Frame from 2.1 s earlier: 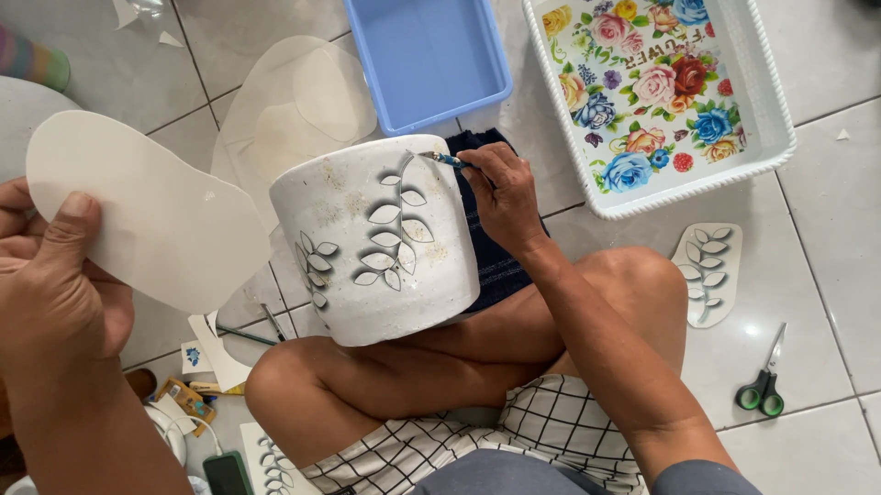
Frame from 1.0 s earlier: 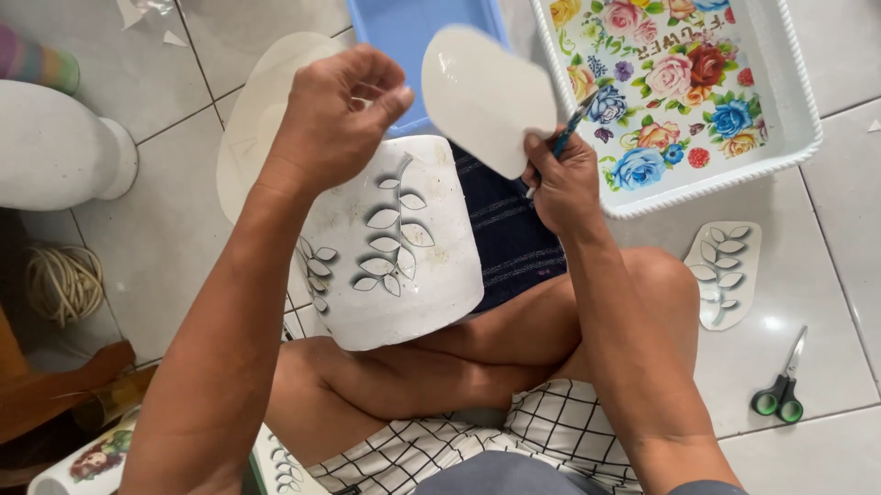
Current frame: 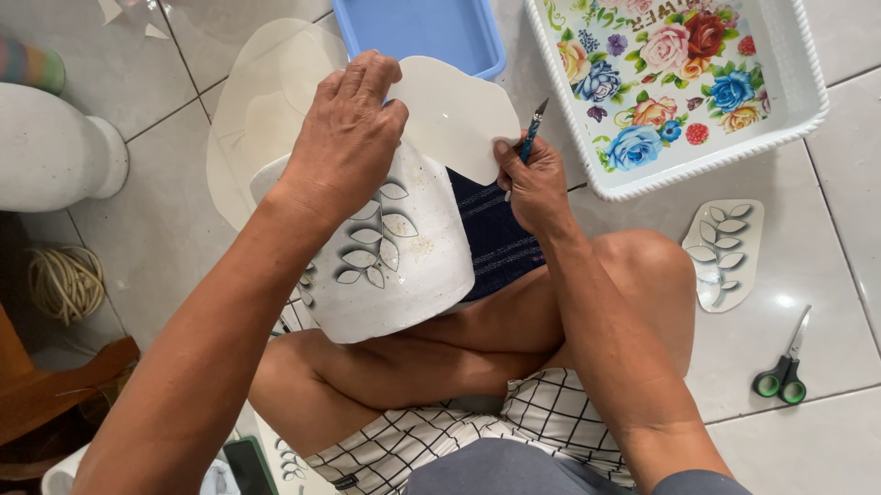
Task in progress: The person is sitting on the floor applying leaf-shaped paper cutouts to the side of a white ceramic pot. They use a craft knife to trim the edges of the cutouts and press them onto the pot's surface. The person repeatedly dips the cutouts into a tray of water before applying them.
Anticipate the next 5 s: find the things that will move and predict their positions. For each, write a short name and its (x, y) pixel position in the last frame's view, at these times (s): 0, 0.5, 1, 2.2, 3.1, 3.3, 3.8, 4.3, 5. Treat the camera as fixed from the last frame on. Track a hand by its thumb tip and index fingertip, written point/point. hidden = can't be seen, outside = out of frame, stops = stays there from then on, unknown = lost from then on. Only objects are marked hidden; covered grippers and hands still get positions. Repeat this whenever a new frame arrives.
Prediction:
blue craft knife: (530, 140) (531, 140) (525, 137) (445, 146) (433, 145) (433, 146) (437, 134) (417, 146) (424, 151)
white leaf-decal paper cutout: (454, 117) (453, 120) (447, 122) (357, 46) (360, 50) (361, 51) (370, 49) (365, 56) (381, 55)
left hand: (357, 130)/(378, 139) (365, 109)/(373, 92) (385, 99)/(377, 109) (299, 23)/(288, 66) (304, 39)/(311, 50) (306, 38)/(310, 53) (311, 30)/(300, 66) (313, 40)/(311, 68) (362, 58)/(349, 48)
right hand: (499, 142)/(500, 151) (498, 143)/(497, 149) (492, 139)/(489, 146) (443, 151)/(445, 143) (438, 149)/(432, 138) (437, 149)/(433, 139) (400, 148)/(409, 134) (395, 140)/(401, 148) (403, 145)/(405, 152)

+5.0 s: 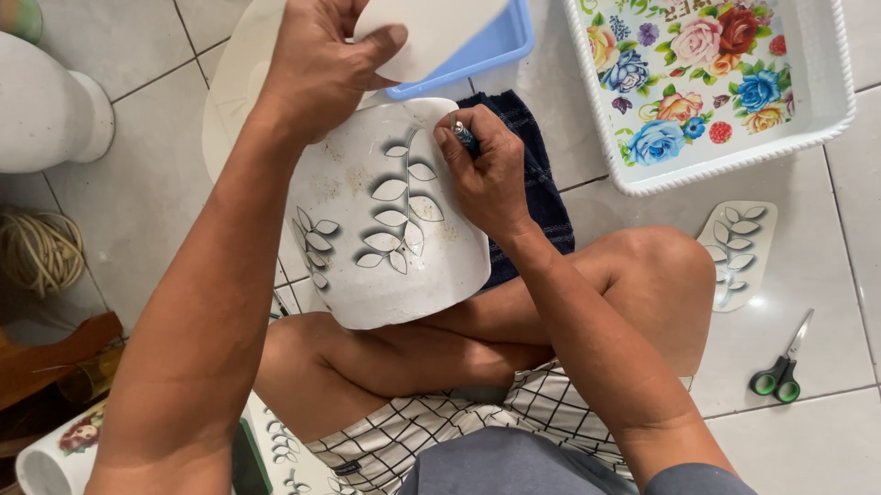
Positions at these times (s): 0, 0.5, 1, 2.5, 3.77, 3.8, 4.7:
blue craft knife: (464, 136) (465, 137) (463, 140) (467, 131) (499, 113) (500, 113) (513, 110)
white leaf-decal paper cutout: (427, 28) (449, 39) (449, 28) (453, 54) (450, 58) (450, 58) (455, 64)
left hand: (406, 29)/(394, 17) (435, 30)/outside (425, 45)/(412, 21) (434, 42)/(425, 56) (412, 127)/(415, 65) (408, 120)/(415, 68) (416, 132)/(404, 86)
right hand: (443, 128)/(442, 135) (443, 128)/(442, 138) (441, 131)/(440, 142) (447, 121)/(448, 137) (441, 123)/(462, 112) (441, 124)/(461, 112) (458, 107)/(477, 103)

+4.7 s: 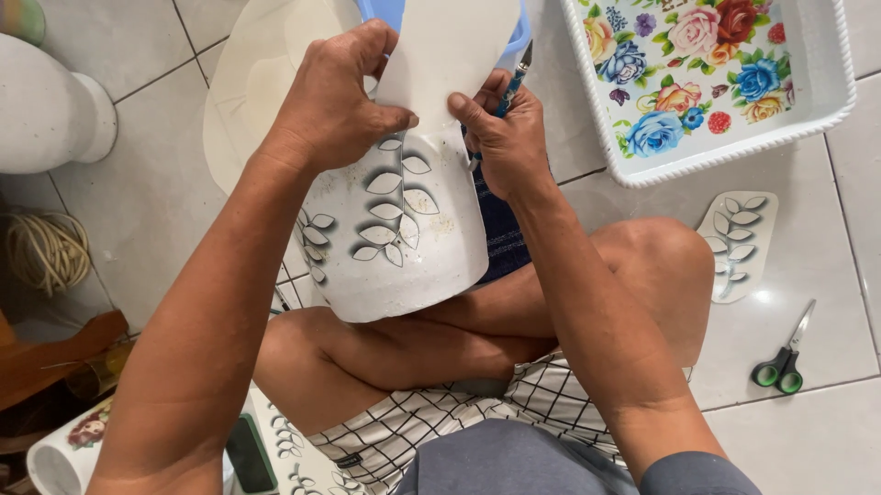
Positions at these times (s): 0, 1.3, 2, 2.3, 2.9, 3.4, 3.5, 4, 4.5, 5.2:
blue craft knife: (507, 100) (518, 96) (547, 116) (527, 113) (526, 104) (526, 105) (529, 105) (552, 116) (610, 160) (717, 142)
white leaf-decal paper cutout: (447, 55) (458, 55) (494, 69) (472, 74) (470, 68) (467, 69) (470, 69) (488, 76) (523, 109) (530, 93)
left hand: (410, 123)/(397, 78) (418, 123)/(414, 97) (427, 126)/(384, 128) (426, 132)/(401, 104) (419, 132)/(401, 108) (420, 127)/(394, 101) (421, 125)/(392, 102) (436, 142)/(405, 120) (449, 194)/(399, 170) (456, 239)/(392, 215)
right hand: (451, 98)/(471, 95) (468, 85)/(483, 104) (492, 105)/(523, 134) (474, 103)/(508, 134) (474, 95)/(479, 110) (472, 98)/(497, 127) (475, 99)/(509, 129) (490, 106)/(513, 129) (522, 149)/(529, 184) (549, 116)/(588, 205)

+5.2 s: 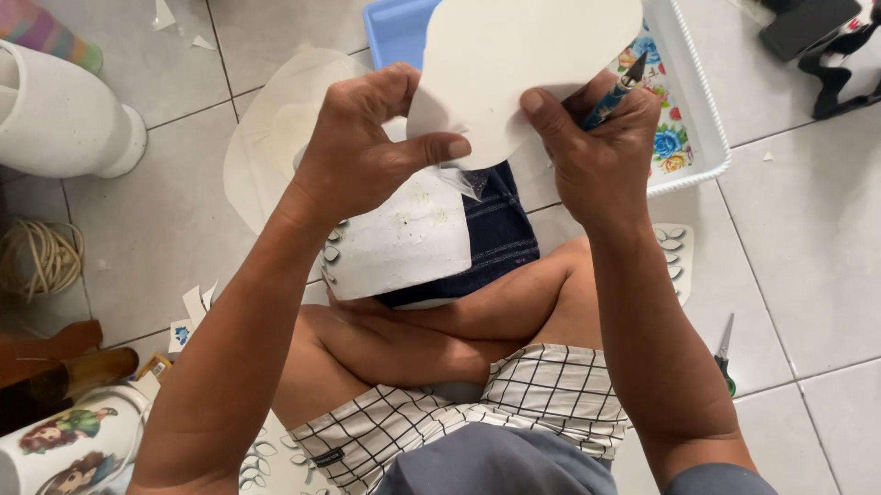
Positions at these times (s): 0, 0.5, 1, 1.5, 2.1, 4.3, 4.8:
blue craft knife: (613, 96) (744, 52) (764, 84) (666, 122) (561, 162) hidden hidden
white leaf-decal paper cutout: (516, 66) (638, 40) (677, 71) (625, 130) (606, 84) (585, 114) (586, 110)
left hand: (472, 147)/(434, 132) (580, 88)/(534, 62) (677, 63)/(635, 14) (625, 95)/(620, 97) (568, 183)/(572, 184) unknown
right hand: (525, 86)/(549, 140) (665, 40)/(675, 78) (710, 82)/(716, 86) (645, 141)/(656, 150) (592, 117)/(600, 95) (606, 100)/(630, 106) (611, 99)/(623, 98)

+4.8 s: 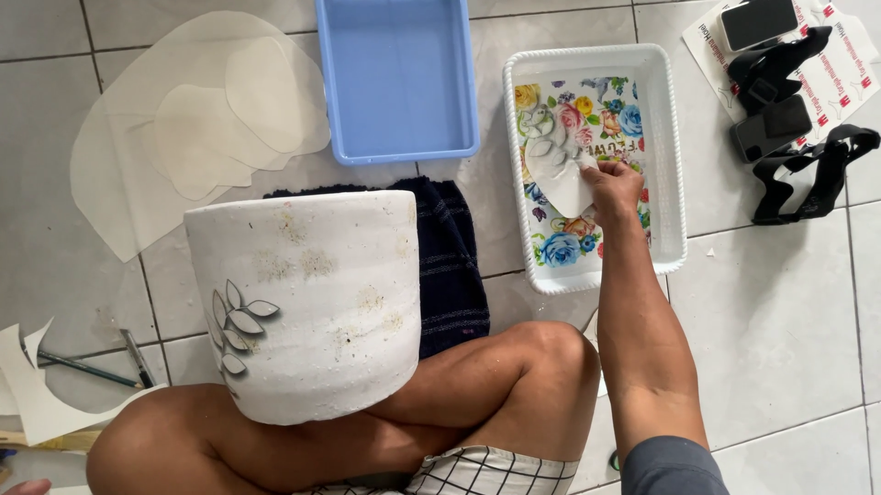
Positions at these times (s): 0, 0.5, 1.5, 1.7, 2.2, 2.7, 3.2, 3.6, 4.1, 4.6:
white ceramic pot: (308, 302) (308, 302) (323, 293) (386, 270) (434, 253) (443, 254) (417, 279) (388, 287) (375, 276) (387, 277)
blue craft knife: hidden (34, 488) (183, 452) (231, 462) (249, 330) (279, 307) (224, 367) (209, 358) (195, 330) (110, 274)
white leaf-decal paper cutout: (559, 170) (575, 179) (555, 169) stops
right hand: (585, 163)/(596, 165) (596, 203)/(606, 173) (390, 154)/(390, 177) (494, 131)/(494, 161) (523, 152)/(517, 149) (519, 140)/(515, 145) (491, 171)/(474, 183) (458, 176)/(455, 193) (438, 157)/(441, 186) (511, 178)/(506, 164)

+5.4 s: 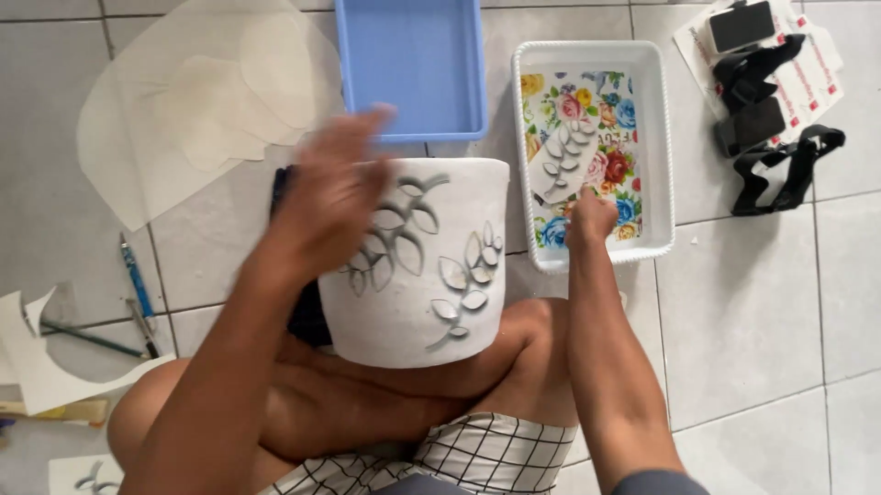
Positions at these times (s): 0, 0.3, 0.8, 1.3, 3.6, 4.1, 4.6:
white ceramic pot: (413, 261) (409, 260) (360, 269) (392, 287) (383, 301) stops
white leaf-decal paper cutout: (564, 161) (564, 161) (564, 161) (564, 161) (616, 116) (590, 201) (575, 176)
left hand: (389, 158)/(390, 113) (353, 111)/(387, 191) (312, 175)/(314, 196) (344, 194)/(346, 213) (42, 235)/(47, 211) (628, 143)/(639, 96) (569, 157)/(555, 154)
right hand: (588, 188)/(588, 202) (585, 206)/(592, 203) (455, 246)/(403, 260) (479, 259)/(436, 266) (641, 111)/(640, 116) (637, 143)/(620, 123) (581, 194)/(561, 150)

